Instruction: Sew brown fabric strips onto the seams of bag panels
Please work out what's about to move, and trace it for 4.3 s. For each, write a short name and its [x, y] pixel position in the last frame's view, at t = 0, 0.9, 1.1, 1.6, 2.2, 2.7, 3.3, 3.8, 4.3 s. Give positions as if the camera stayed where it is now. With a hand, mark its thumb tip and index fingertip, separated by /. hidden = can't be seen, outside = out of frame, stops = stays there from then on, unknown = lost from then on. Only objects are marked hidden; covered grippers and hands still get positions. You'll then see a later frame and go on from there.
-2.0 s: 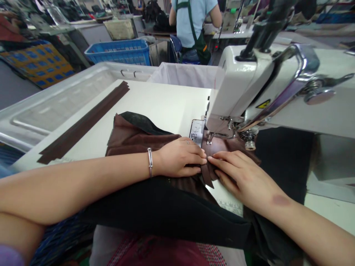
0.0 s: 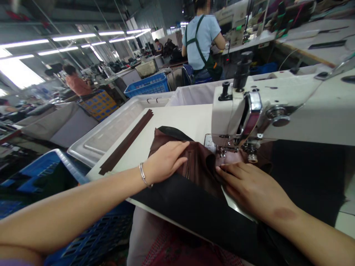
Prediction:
brown and black bag panel: [211, 181] [208, 185] [210, 190] [215, 180] [220, 172] [220, 169] stops
left hand: [187, 158]/[190, 147] [185, 166]/[196, 157] [199, 181]/[203, 176] [202, 162]/[213, 159] [203, 167]/[215, 163] [217, 173]/[216, 169] [216, 164]/[221, 165] [219, 166]/[219, 164] [215, 168]/[216, 165]
right hand: [226, 181]/[216, 171] [226, 181]/[217, 170] [225, 181]/[218, 171] [224, 178]/[224, 176] [221, 184]/[220, 169] [226, 176]/[223, 171] [231, 166]/[224, 163] [227, 168]/[223, 163] [224, 172]/[222, 173]

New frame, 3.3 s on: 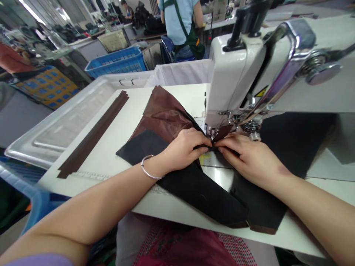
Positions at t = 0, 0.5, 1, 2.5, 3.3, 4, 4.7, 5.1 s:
brown and black bag panel: [211, 151] [211, 152] [210, 153] [210, 153] [210, 160] [209, 154] [207, 152] [206, 153]
left hand: [208, 149]/[213, 149] [211, 151]/[210, 149] [208, 153]/[207, 150] [216, 146]/[205, 154] [212, 161]/[213, 160] [211, 152]/[212, 150] stops
right hand: [223, 149]/[216, 146] [219, 152]/[215, 147] [216, 156]/[213, 158] [228, 169]/[212, 163] [229, 166]/[217, 158] [227, 156]/[215, 149] stops

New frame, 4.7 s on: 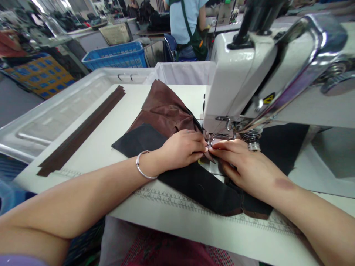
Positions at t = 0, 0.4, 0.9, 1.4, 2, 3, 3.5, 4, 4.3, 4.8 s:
brown and black bag panel: [202, 157] [202, 158] [202, 158] [199, 158] [192, 152] [189, 184] [194, 178] [194, 175] [195, 173] [195, 172]
left hand: [205, 154]/[207, 153] [206, 156]/[208, 154] [205, 155]/[208, 153] [199, 150]/[203, 149] [198, 127]/[203, 126] [205, 165]/[208, 154] [203, 161]/[211, 153] [202, 157]/[211, 151] [202, 155]/[210, 149] [201, 153]/[210, 148]
right hand: [223, 160]/[210, 152] [224, 161]/[211, 154] [223, 162]/[211, 153] [213, 158]/[209, 150] [208, 155]/[206, 158] unknown

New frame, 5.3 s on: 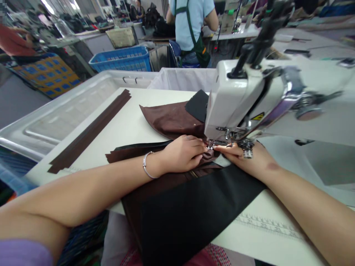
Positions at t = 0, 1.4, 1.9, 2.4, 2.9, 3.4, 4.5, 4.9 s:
brown and black bag panel: [194, 174] [254, 209] [238, 188] [233, 184] [236, 186] [230, 186] [219, 168] [221, 171]
left hand: [204, 157]/[210, 153] [227, 181]/[237, 169] [206, 176]/[216, 165] [200, 184]/[206, 183] unknown
right hand: [225, 149]/[217, 148] outside [239, 208]/[222, 194] [212, 246]/[206, 197] [221, 222]/[207, 200] [218, 219]/[206, 195] [216, 193]/[206, 173] [206, 207]/[204, 175]

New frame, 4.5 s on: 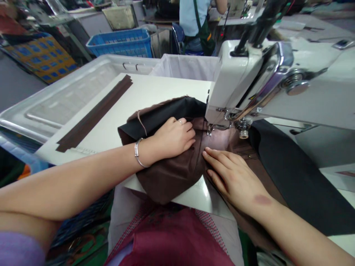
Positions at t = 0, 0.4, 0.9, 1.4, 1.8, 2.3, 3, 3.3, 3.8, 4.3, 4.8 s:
brown and black bag panel: [216, 151] [218, 153] [230, 156] [227, 164] [227, 165] [225, 163] [223, 155] [222, 149] [220, 145] stops
left hand: [196, 144]/[193, 136] [166, 211]/[194, 178] [191, 202]/[203, 166] [193, 190]/[202, 179] [204, 179]/[197, 178] [200, 198]/[207, 186] [193, 186]/[210, 172] [194, 172]/[210, 160] [191, 172]/[207, 158] [200, 187]/[206, 180] [199, 191]/[206, 187]
right hand: [211, 173]/[204, 156] [202, 184]/[202, 158] [201, 198]/[199, 173] [207, 249]/[207, 197] [210, 226]/[201, 203] [211, 230]/[199, 208] [213, 212]/[202, 198] [211, 198]/[201, 183] [217, 191]/[209, 178] [214, 196]/[207, 188] [215, 198]/[208, 191]

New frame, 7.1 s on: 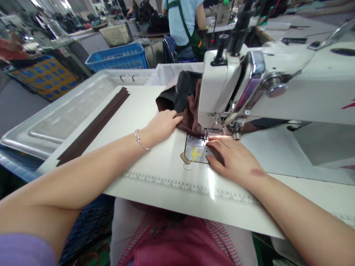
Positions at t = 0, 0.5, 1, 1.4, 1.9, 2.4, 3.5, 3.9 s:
brown and black bag panel: [189, 107] [153, 148] [153, 160] [149, 144] [154, 142] [143, 152] [148, 157] [150, 150]
short brown fabric strip: hidden hidden hidden hidden outside outside [216, 162] [216, 156]
left hand: [177, 126]/[182, 122] [184, 174]/[195, 172] [186, 151]/[200, 141] [190, 157]/[202, 147] [190, 159]/[201, 147] [198, 166]/[207, 159] [199, 147]/[203, 146] [198, 144]/[203, 145]
right hand: [210, 157]/[208, 144] [200, 170]/[193, 160] [203, 172]/[193, 163] [206, 182]/[199, 172] outside outside [213, 158]/[208, 157] [215, 155]/[208, 147]

